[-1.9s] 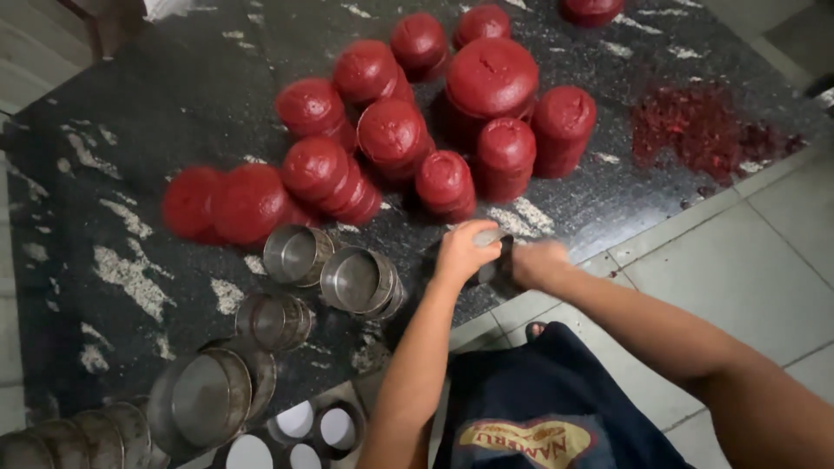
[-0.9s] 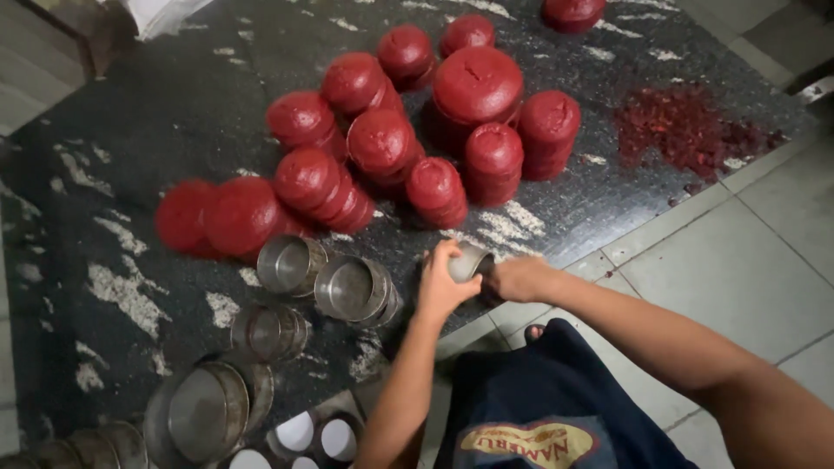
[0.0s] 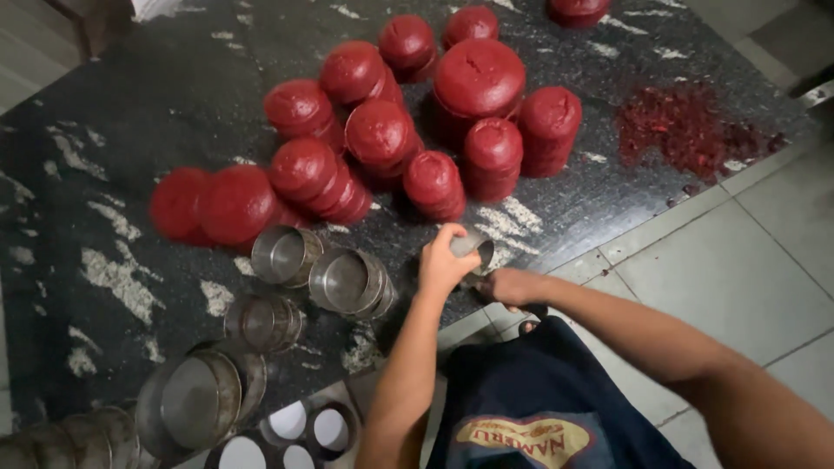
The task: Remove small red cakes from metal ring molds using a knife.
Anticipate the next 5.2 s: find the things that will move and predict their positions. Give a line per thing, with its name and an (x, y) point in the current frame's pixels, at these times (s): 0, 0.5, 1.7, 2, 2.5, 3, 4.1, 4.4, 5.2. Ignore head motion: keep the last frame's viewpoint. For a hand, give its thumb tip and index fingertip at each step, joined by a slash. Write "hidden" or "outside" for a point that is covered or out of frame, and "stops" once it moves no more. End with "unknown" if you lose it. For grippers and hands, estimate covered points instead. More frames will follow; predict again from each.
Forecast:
small round metal cake mold: (473, 254) (478, 258) (477, 255) (474, 257) (463, 248) (470, 242) (472, 249) (461, 241) (483, 282)
black-handled knife: (502, 293) (503, 279) (500, 290) (500, 292) (482, 275) (528, 281) (555, 246) (544, 274) (500, 291)
left hand: (476, 253)/(462, 232) (484, 250)/(476, 225) (477, 260)/(473, 233) (474, 262)/(473, 233) (463, 248)/(451, 228) (463, 245)/(450, 224) (474, 283)/(485, 249) (453, 257)/(426, 239) (469, 270)/(459, 243)
right hand: (483, 280)/(493, 287) (508, 283)/(517, 281) (480, 290)/(495, 294) (473, 286)/(481, 300) (486, 299)/(472, 263) (536, 294)/(514, 275) (549, 263)/(560, 241) (533, 291)/(539, 274) (501, 302)/(478, 258)

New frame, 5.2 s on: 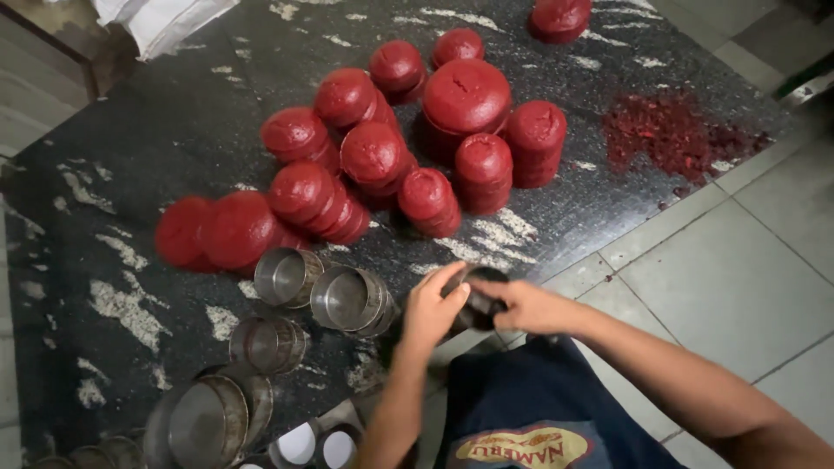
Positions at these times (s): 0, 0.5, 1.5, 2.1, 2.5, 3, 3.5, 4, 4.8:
small round metal cake mold: (478, 296) (478, 305) (482, 299) (486, 291) (487, 288) (486, 288) (475, 287) (456, 270) (472, 293)
black-handled knife: (495, 304) (495, 318) (512, 317) (529, 310) (530, 310) (523, 315) (505, 291) (531, 297) (492, 311)
left hand: (463, 284)/(453, 258) (472, 294)/(464, 266) (489, 308)/(476, 273) (485, 308)/(460, 275) (491, 311)/(466, 271) (490, 307)/(464, 271) (475, 282)/(465, 257) (468, 296)/(452, 264) (471, 301)/(461, 269)
right hand: (496, 315)/(472, 272) (500, 334)/(469, 292) (512, 331)/(487, 292) (521, 312)/(506, 277) (522, 317)/(506, 279) (515, 318)/(501, 280) (531, 312)/(496, 287) (528, 314)/(531, 314) (489, 316)/(475, 315)

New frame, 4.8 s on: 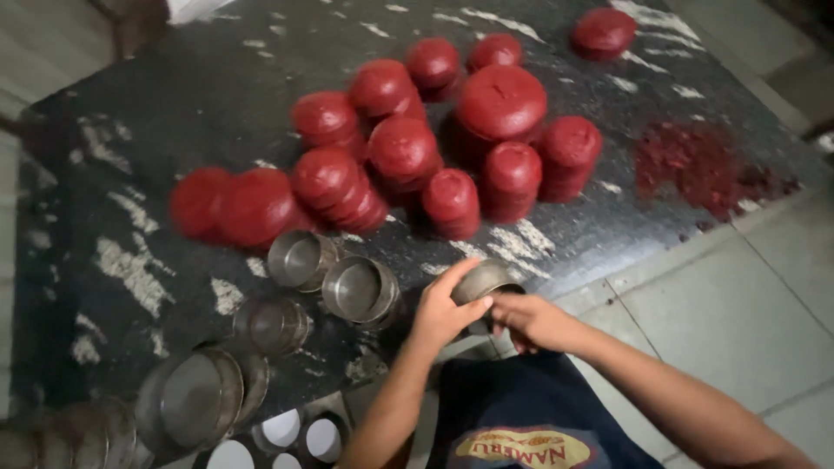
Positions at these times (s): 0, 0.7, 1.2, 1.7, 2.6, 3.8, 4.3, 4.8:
small round metal cake mold: (487, 292) (491, 320) (497, 294) (507, 300) (513, 319) (482, 275) (482, 260) (486, 254)
black-handled knife: (503, 313) (507, 333) (524, 316) (523, 322) (518, 338) (568, 299) (530, 319) (505, 314)
left hand: (486, 299)/(480, 266) (496, 317)/(488, 277) (503, 326)/(489, 279) (501, 319)/(488, 277) (513, 317)/(507, 276) (487, 308)/(488, 267) (491, 278)/(463, 240) (484, 282)/(464, 235)
right hand: (500, 317)/(485, 314) (504, 331)/(496, 337) (515, 311)/(508, 322) (522, 309)/(508, 301) (519, 325)/(511, 317) (562, 325)/(564, 289) (536, 325)/(537, 319) (511, 312)/(496, 293)

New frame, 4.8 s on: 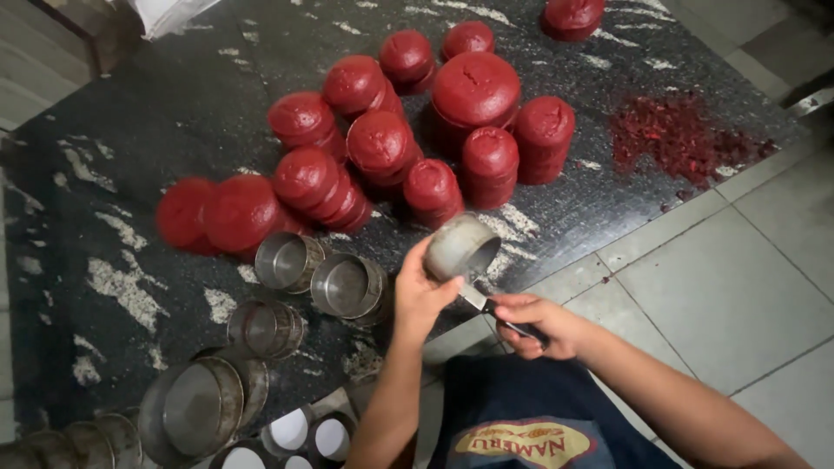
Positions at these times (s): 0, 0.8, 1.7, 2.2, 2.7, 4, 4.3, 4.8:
small round metal cake mold: (464, 250) (409, 237) (452, 254) (457, 248) (453, 250) (438, 258) (437, 261) (447, 249)
black-handled knife: (490, 307) (520, 262) (472, 282) (478, 276) (477, 277) (501, 308) (535, 302) (508, 302)
left hand: (463, 278)/(441, 233) (406, 261)/(379, 233) (430, 265)/(409, 223) (444, 272)/(416, 236) (437, 269)/(415, 239) (435, 253)/(426, 225) (454, 293)/(446, 261) (454, 276)/(426, 241)
right hand: (495, 305)/(479, 288) (528, 294)/(513, 259) (473, 282)/(465, 283) (489, 271)/(473, 276) (488, 272)/(469, 265) (515, 312)/(507, 311) (540, 304)/(539, 322) (521, 305)/(514, 310)

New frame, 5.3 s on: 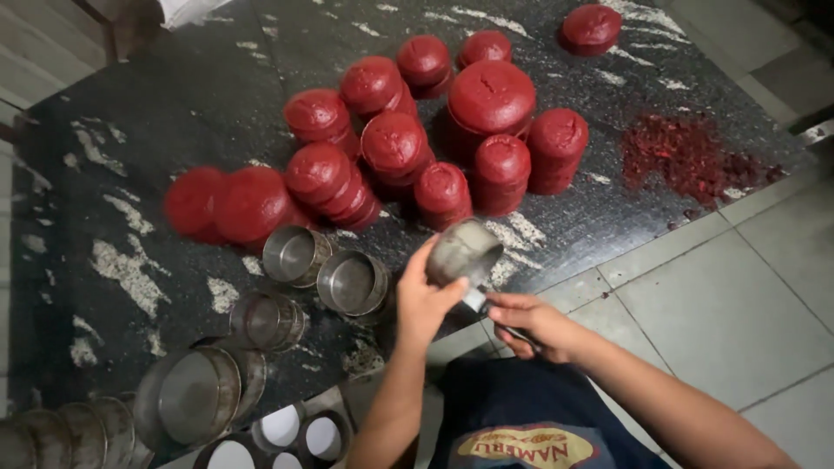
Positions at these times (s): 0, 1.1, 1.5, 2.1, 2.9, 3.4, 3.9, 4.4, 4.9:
small round metal cake mold: (465, 254) (419, 252) (424, 255) (414, 341) (462, 354) (459, 363) (461, 372) (456, 372) (446, 357)
black-handled knife: (487, 307) (548, 261) (535, 265) (506, 288) (489, 284) (482, 301) (534, 259) (498, 289) (508, 295)
left hand: (467, 284)/(442, 240) (392, 274)/(393, 241) (394, 283)/(398, 251) (430, 289)/(431, 231) (461, 293)/(466, 255) (461, 285)/(476, 257) (471, 297)/(476, 262) (463, 284)/(475, 263) (446, 311)/(451, 272)
right hand: (498, 304)/(490, 284) (550, 298)/(546, 257) (540, 301)/(537, 265) (521, 296)/(507, 286) (499, 293)/(506, 291) (502, 304)/(502, 300) (527, 273)/(541, 278) (503, 301)/(518, 297) (525, 288)/(522, 315)

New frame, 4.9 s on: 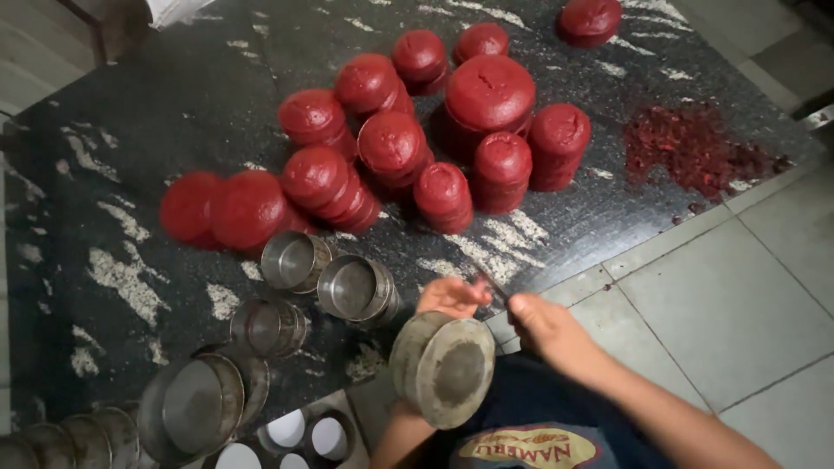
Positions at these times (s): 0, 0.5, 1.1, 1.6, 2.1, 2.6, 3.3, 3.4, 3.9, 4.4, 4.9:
small round metal cake mold: (443, 367) (438, 345) (459, 362) (460, 311) (448, 293) (431, 305) (433, 334) (428, 334) (405, 330) (310, 399) (307, 385)
black-handled knife: (506, 301) (540, 267) (527, 273) (507, 318) (519, 318) (593, 251) (623, 265) (621, 292) (497, 328) (560, 262) (505, 270)
left hand: (442, 320)/(447, 281) (437, 314)/(449, 303) (452, 299)/(458, 281) (455, 291)/(467, 276) (442, 275)/(457, 262) (419, 281)/(430, 269) (371, 305)/(379, 290) (361, 314)/(368, 298) (378, 318)/(379, 299) (305, 393)/(300, 377) (295, 411)/(290, 405)
right hand: (522, 294)/(519, 320) (548, 281)/(549, 297) (533, 280)/(540, 294) (517, 332)/(524, 327) (534, 317)/(534, 321) (592, 258)/(588, 267) (624, 272)/(622, 297) (623, 294)/(626, 318) (511, 342)/(502, 315) (552, 281)/(559, 257) (501, 296)/(509, 276)

